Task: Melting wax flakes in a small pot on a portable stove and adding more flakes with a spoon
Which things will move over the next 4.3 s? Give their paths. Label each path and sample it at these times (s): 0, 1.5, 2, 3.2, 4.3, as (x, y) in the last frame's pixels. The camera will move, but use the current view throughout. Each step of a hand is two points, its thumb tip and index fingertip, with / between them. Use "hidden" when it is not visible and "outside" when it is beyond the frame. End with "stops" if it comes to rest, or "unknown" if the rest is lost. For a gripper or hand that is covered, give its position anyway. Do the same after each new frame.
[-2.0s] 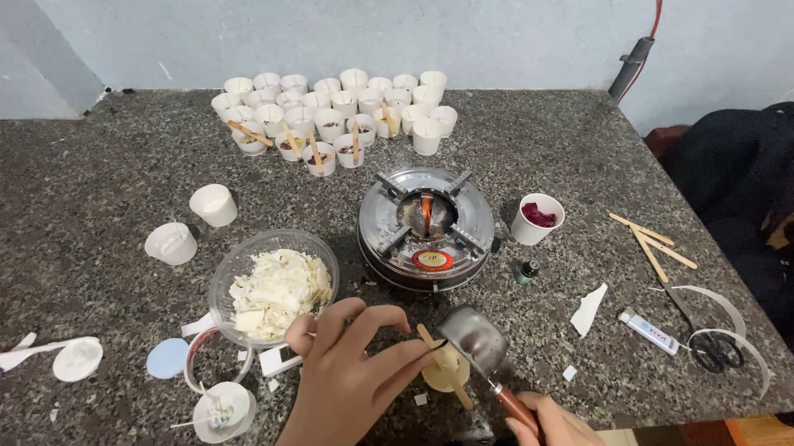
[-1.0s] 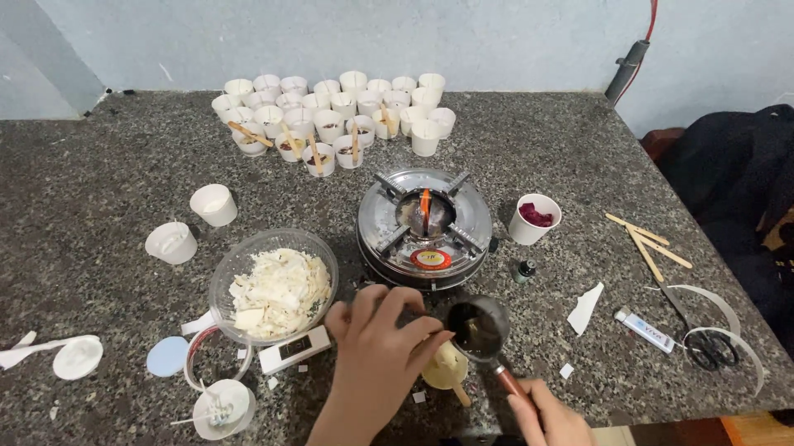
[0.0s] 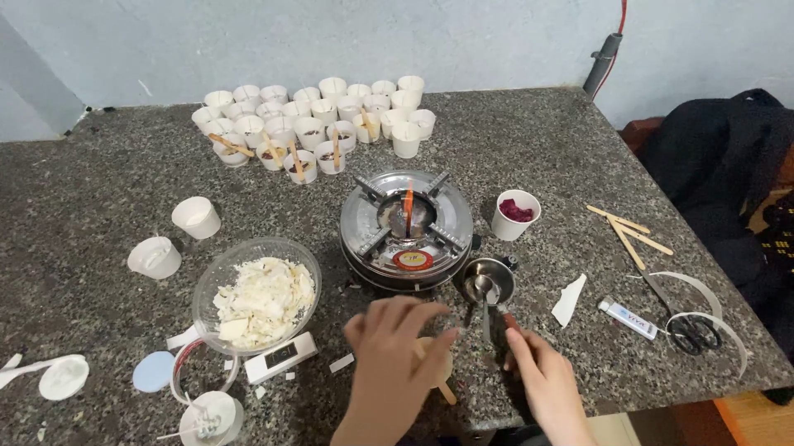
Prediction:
dark red dried petal: hidden hidden (514, 196) (449, 332) (454, 353)
left hand: (453, 331)/(447, 314) (447, 376)/(400, 342) (446, 376)/(401, 339) (438, 334)/(442, 332) (450, 363)/(446, 352)
right hand: (513, 332)/(506, 364) (510, 198)/(532, 199) (513, 189)/(520, 193) (459, 331)/(457, 339) (461, 353)/(458, 353)

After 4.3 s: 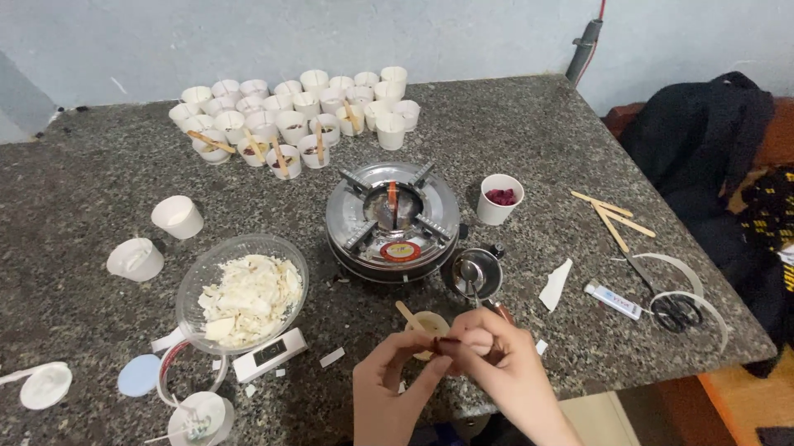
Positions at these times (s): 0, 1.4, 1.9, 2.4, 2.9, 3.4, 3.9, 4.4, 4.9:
dark red dried petal: (445, 343) (406, 362) (409, 349) (407, 345) (416, 351) stops
black-handled scissors: (661, 299) (664, 313) (662, 275) (672, 312) (430, 398) (435, 394) stops
curled white paper strip: (707, 307) (667, 300) (603, 272) (551, 283) stops
left hand: (442, 354)/(438, 343) (401, 374)/(401, 363) (403, 355)/(407, 347) (403, 351)/(405, 344) (413, 352)/(415, 358) (411, 348)/(414, 355) (413, 348)/(418, 353) (411, 345)/(414, 338) (409, 349)/(416, 342)
right hand: (452, 342)/(449, 343) (658, 312)/(681, 335) (673, 276)/(661, 282) (686, 336)/(680, 329) (426, 419)/(425, 427) (426, 407)/(458, 427) (425, 408)/(457, 428) (423, 411)/(458, 430) (425, 405)/(451, 431)

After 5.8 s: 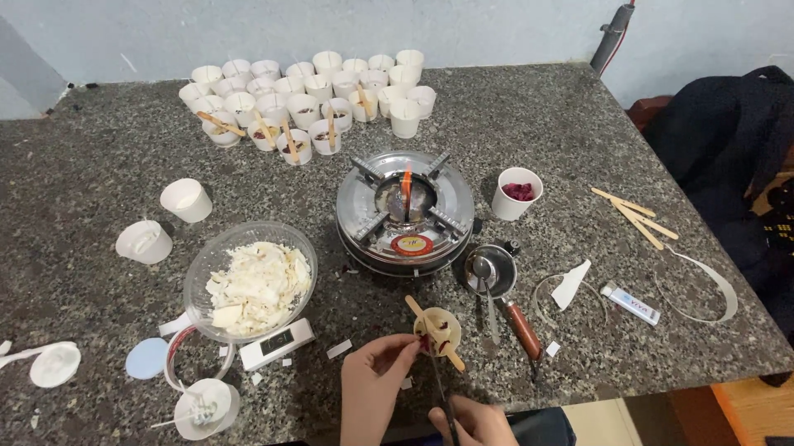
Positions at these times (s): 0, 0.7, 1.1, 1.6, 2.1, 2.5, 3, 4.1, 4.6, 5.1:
black-handled scissors: (440, 388) (441, 392) (440, 390) (442, 387) (444, 387) (443, 387) (449, 388) (489, 378) (495, 376) (509, 384)
left hand: (415, 343)/(422, 340) (417, 346)/(424, 345) (419, 343)/(427, 345) (417, 337)/(423, 337) (425, 339)/(409, 334) (421, 335)/(413, 315) (423, 337)/(421, 329) (443, 351)/(433, 351) (446, 348)/(432, 349) (420, 341)/(413, 343)
right hand: (430, 401)/(462, 426) (430, 402)/(463, 432) (430, 404)/(465, 430) (432, 403)/(464, 431) (433, 397)/(468, 428) (432, 396)/(467, 426) (437, 402)/(475, 428) (481, 399)/(487, 442) (488, 402)/(490, 442) (491, 402)/(498, 445)

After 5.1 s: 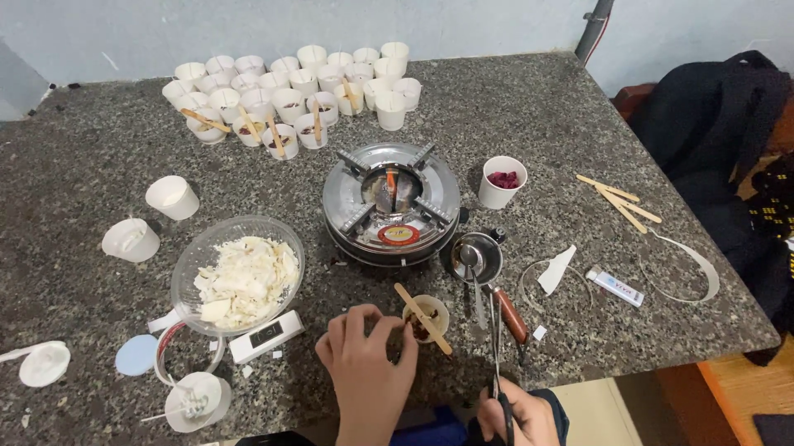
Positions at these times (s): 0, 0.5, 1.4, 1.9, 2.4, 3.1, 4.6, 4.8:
paper cup of melted wax: (427, 318) (430, 316) (430, 317) (356, 316) (237, 194) (242, 163) (243, 156) (243, 156)
wooden craft stick: (423, 318) (427, 316) (430, 316) (356, 316) (234, 189) (238, 157) (239, 150) (239, 150)
black-handled scissors: (496, 369) (523, 369) (589, 305) (570, 301) stops
white paper cup with wick: (130, 240) (130, 240) (130, 240) (130, 240) (130, 240) (130, 240) (159, 263) (316, 350)
left hand: (408, 330)/(400, 332) (413, 331)/(408, 333) (445, 340)/(415, 305) (373, 346)/(343, 307) (254, 212)/(228, 192) (256, 174)/(236, 174) (193, 284)/(139, 245) (344, 372)/(311, 325)
right hand: (478, 387)/(486, 428) (509, 385)/(508, 426) (583, 327)/(605, 328) (588, 313)/(602, 300) (594, 343)/(591, 344) (590, 343)/(595, 341) (584, 343)/(596, 341) (437, 368)/(441, 335)

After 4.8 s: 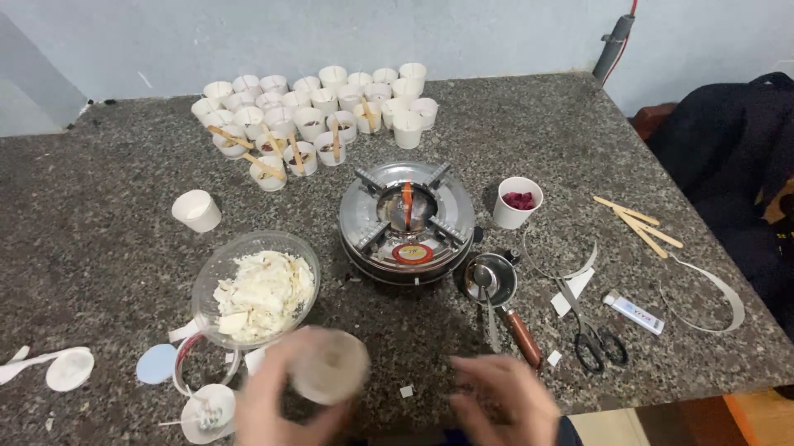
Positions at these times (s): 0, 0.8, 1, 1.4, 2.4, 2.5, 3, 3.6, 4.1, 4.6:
white paper cup with wick: (329, 365) (429, 365) (423, 363) (429, 363) (429, 363) (429, 363) (434, 368) stops
wooden craft stick: (640, 233) (640, 233) (640, 233) (640, 233) (640, 233) (640, 233) (634, 220) (453, 353) (440, 350) (445, 356)
candle wick with metal tab: hidden (437, 367) (434, 359) (427, 345) (130, 378) stops
left hand: (356, 390)/(325, 342) (441, 381)/(422, 343) (438, 382)/(419, 341) (450, 399)/(387, 330) (120, 379)/(95, 387) (114, 375)/(79, 369) (428, 377)/(424, 355) (437, 371)/(437, 364) stops
right hand: (449, 389)/(454, 356) (439, 373)/(436, 363) (421, 369)/(423, 372) (425, 349)/(422, 343) (681, 275)/(676, 265) (666, 255)/(671, 251) (654, 242)/(655, 238) (485, 390)/(474, 390) (470, 384)/(468, 401) (477, 390)/(473, 403)

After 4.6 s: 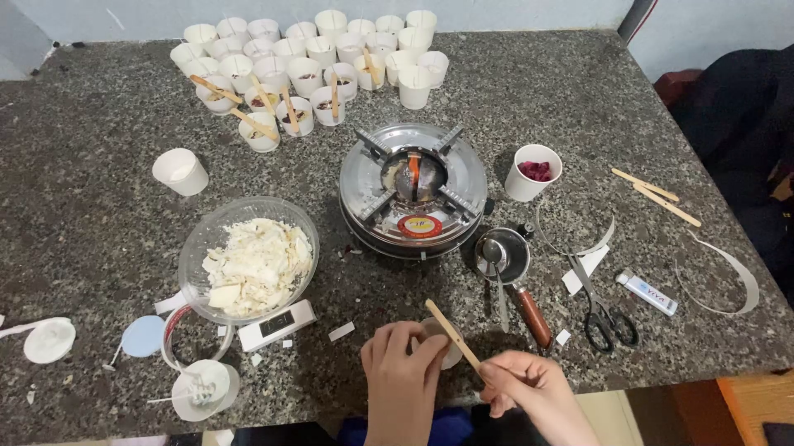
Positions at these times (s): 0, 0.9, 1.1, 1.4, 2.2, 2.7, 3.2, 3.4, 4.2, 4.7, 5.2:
small steel pot with wooden handle: (506, 265) (506, 265) (506, 265) (506, 265) (504, 264) (425, 171) (419, 179) stops
metal spoon: (499, 281) (499, 281) (499, 281) (499, 281) (499, 281) (499, 281) (499, 281) (499, 281) (355, 291) (252, 297) (253, 290)
left hand: (446, 350)/(445, 344) (437, 371)/(413, 329) (439, 366)/(416, 331) (444, 363)/(417, 330) (397, 379)/(390, 362) (292, 370)/(303, 355) (302, 370)/(311, 355) (303, 374)/(314, 361) (195, 312)/(180, 294) (216, 293)/(216, 288) (218, 305)/(209, 280)
right hand: (485, 370)/(479, 382) (458, 370)/(467, 382) (456, 368)/(462, 381) (479, 365)/(464, 367) (536, 326)/(546, 316) (448, 216)/(464, 230) (441, 220)/(464, 226) (436, 228)/(465, 224) (413, 209)/(357, 220) (282, 295)/(265, 290) (305, 282)/(282, 279)

